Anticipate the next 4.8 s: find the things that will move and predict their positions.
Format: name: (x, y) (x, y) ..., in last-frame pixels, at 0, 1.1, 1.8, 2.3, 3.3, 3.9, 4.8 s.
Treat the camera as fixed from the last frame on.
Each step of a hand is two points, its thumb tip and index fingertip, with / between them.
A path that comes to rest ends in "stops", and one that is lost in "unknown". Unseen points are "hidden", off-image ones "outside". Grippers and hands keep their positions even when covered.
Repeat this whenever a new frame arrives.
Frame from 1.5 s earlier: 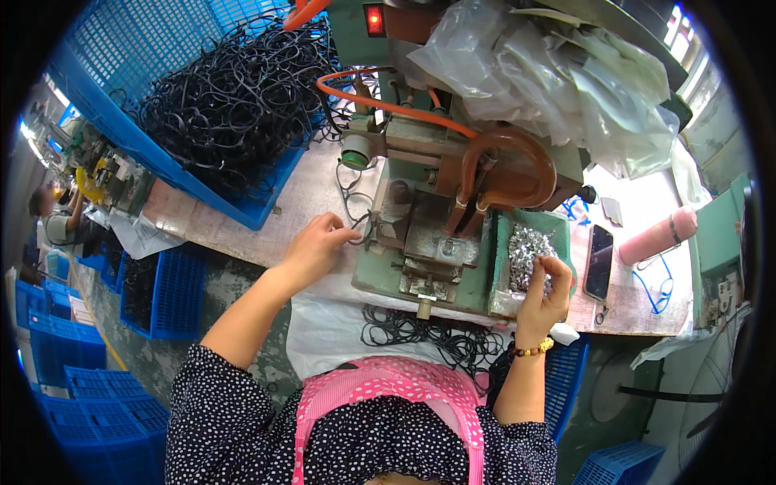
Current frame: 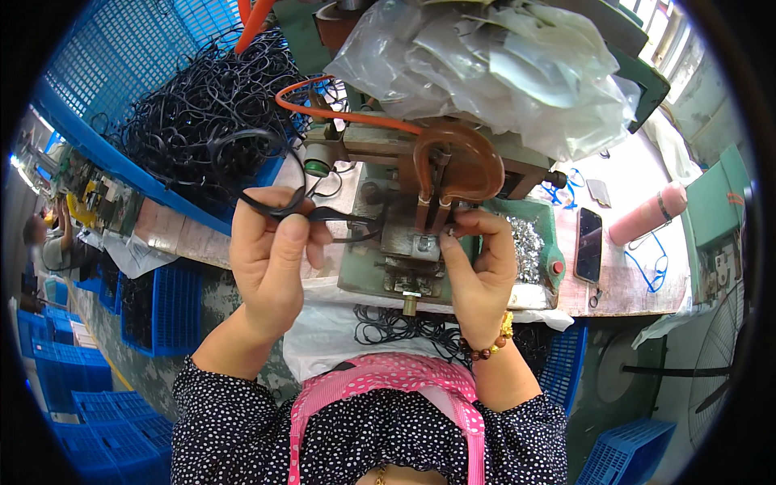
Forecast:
black eyeglass frame: (303, 204) (444, 237) (469, 234) (472, 231) (449, 254) (350, 332) (350, 332)
black eyeglass frame: (320, 186) (320, 186) (320, 186) (315, 203) (288, 211) (336, 217) (452, 244)
left hand: (297, 215)/(296, 196) (424, 259)/(420, 238) (426, 260)/(423, 237) (301, 239)/(304, 228) (290, 217)/(296, 195) (341, 239)/(340, 213) (434, 266)/(430, 243)
right hand: (447, 241)/(463, 220) (527, 255)/(536, 233) (514, 265)/(517, 263) (521, 250)/(521, 241) (473, 246)/(478, 233) (431, 243)/(453, 198) (536, 259)/(539, 244)

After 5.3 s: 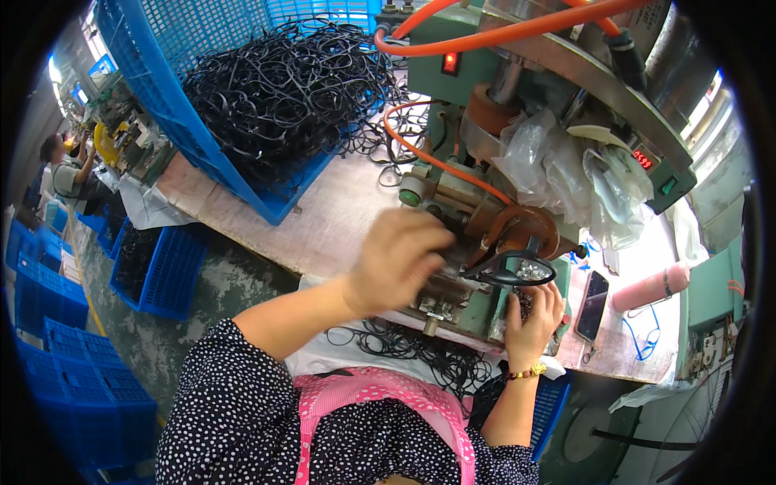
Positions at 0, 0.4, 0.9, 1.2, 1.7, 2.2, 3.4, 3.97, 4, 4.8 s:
black eyeglass frame: hidden hidden (364, 175) (365, 175) (391, 184) (358, 202) (476, 272) (498, 273) stops
left hand: (436, 246)/(441, 229) (391, 204)/(387, 185) (345, 169)/(353, 179) (352, 177)/(351, 184) (383, 180)/(388, 182) (364, 202)/(378, 195) (467, 291)/(469, 267) (385, 217)/(392, 194) (384, 212)/(388, 189) (369, 220)/(364, 218)
right hand: (521, 298)/(527, 291) (524, 298)/(528, 295) (539, 304)/(542, 302) (536, 302)/(538, 295) (535, 303)/(535, 296) (496, 284)/(507, 271) (533, 307)/(541, 294) (519, 297)/(525, 294) stops

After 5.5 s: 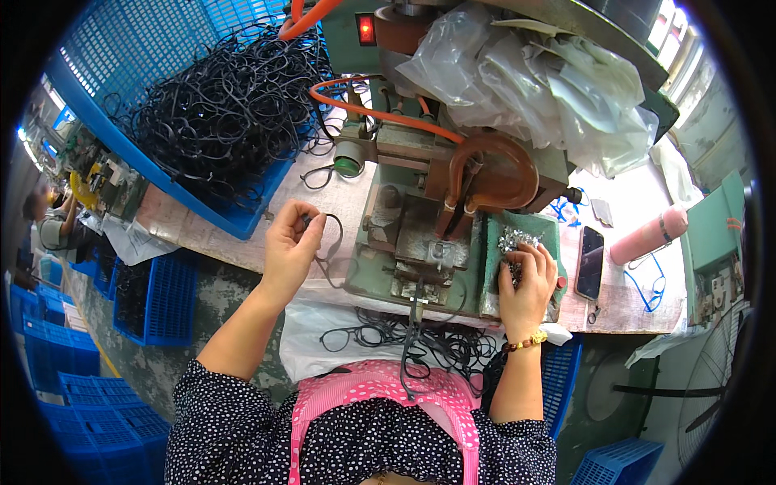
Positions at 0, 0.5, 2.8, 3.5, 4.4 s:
left hand: (324, 220)/(320, 222) (334, 235)/(328, 235) (347, 257)/(346, 253) (345, 258)/(344, 254) (329, 245)/(335, 247)

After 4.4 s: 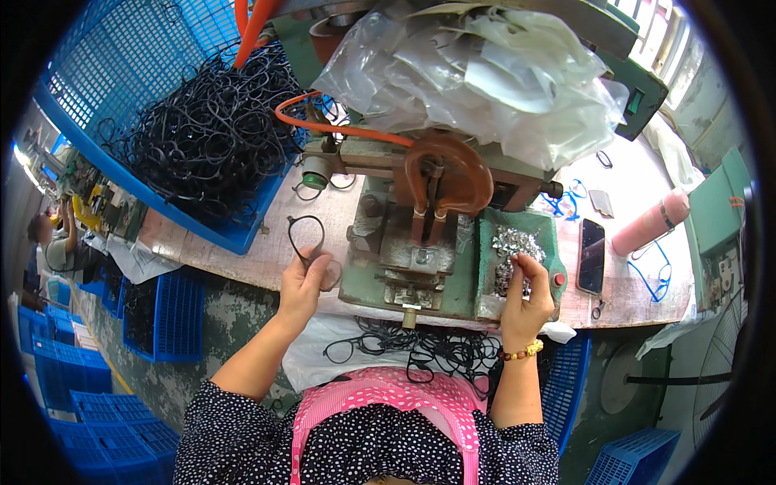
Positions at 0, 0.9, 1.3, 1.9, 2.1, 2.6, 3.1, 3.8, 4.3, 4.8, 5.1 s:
black eyeglass frame: (313, 252) (303, 207) (323, 193) (453, 251) (422, 235) (448, 250) (462, 249) (462, 249) (462, 249) hidden hidden
black eyeglass frame: (324, 186) (324, 186) (324, 186) (324, 186) (324, 186) (324, 186) (324, 186) (324, 230) (287, 220) (324, 181) (325, 190)
left hand: (323, 256)/(329, 257) (292, 215)/(308, 200) (305, 205)/(320, 189) (431, 269)/(422, 252) (418, 268)/(413, 249) (427, 273)/(420, 252) (352, 224)/(354, 211) (318, 232)/(319, 224) (295, 232)/(292, 232) (314, 199)/(323, 174) (322, 214)/(326, 189)
right hand: (519, 269)/(518, 259) (452, 261)/(468, 234) (423, 253)/(454, 212) (500, 262)/(511, 237) (546, 265)/(556, 249) (531, 276)/(535, 260) (515, 264)/(516, 260) (517, 269)/(518, 261) (520, 268)/(521, 258) (435, 255)/(452, 225) (422, 255)/(449, 215)

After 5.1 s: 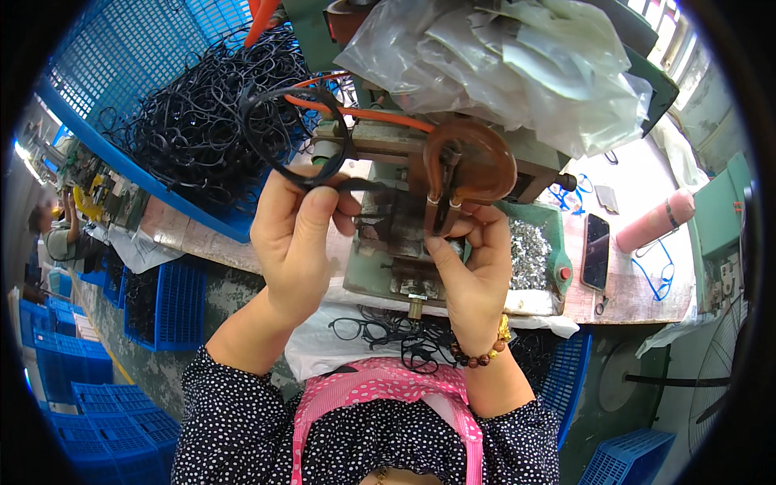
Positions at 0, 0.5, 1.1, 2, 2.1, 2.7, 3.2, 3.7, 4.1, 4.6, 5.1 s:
black eyeglass frame: (333, 176) (457, 223) (455, 235) (453, 245) (451, 240) (447, 246) (447, 246) (447, 246) hidden hidden hidden
left hand: (331, 201)/(335, 174) (433, 252)/(425, 239) (434, 260)/(426, 238) (433, 261)/(426, 244) (429, 261)/(426, 244) (313, 221)/(306, 228) stops
right hand: (430, 244)/(458, 204) (475, 249)/(487, 224) (506, 253)/(513, 236) (519, 254)/(523, 252) (523, 255)/(526, 253) (529, 260)/(531, 257) stops

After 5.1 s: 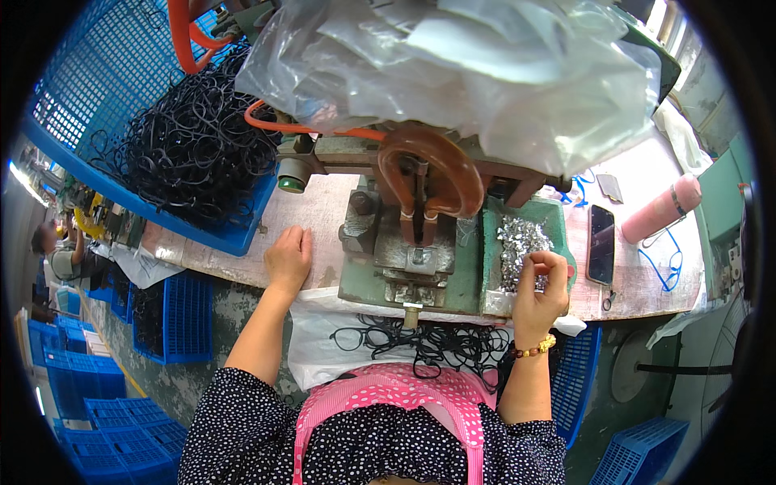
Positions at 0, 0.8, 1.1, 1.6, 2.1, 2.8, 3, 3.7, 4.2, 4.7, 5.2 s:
right hand: (529, 261)/(534, 258) (525, 261)/(530, 260) (526, 261)/(530, 259) (525, 261)/(530, 260) (538, 262)/(540, 254) (539, 259)/(542, 248) (540, 258)/(541, 250) (541, 261)/(541, 254) (539, 262)/(539, 255) (543, 259)/(543, 254) (548, 254)/(550, 247)

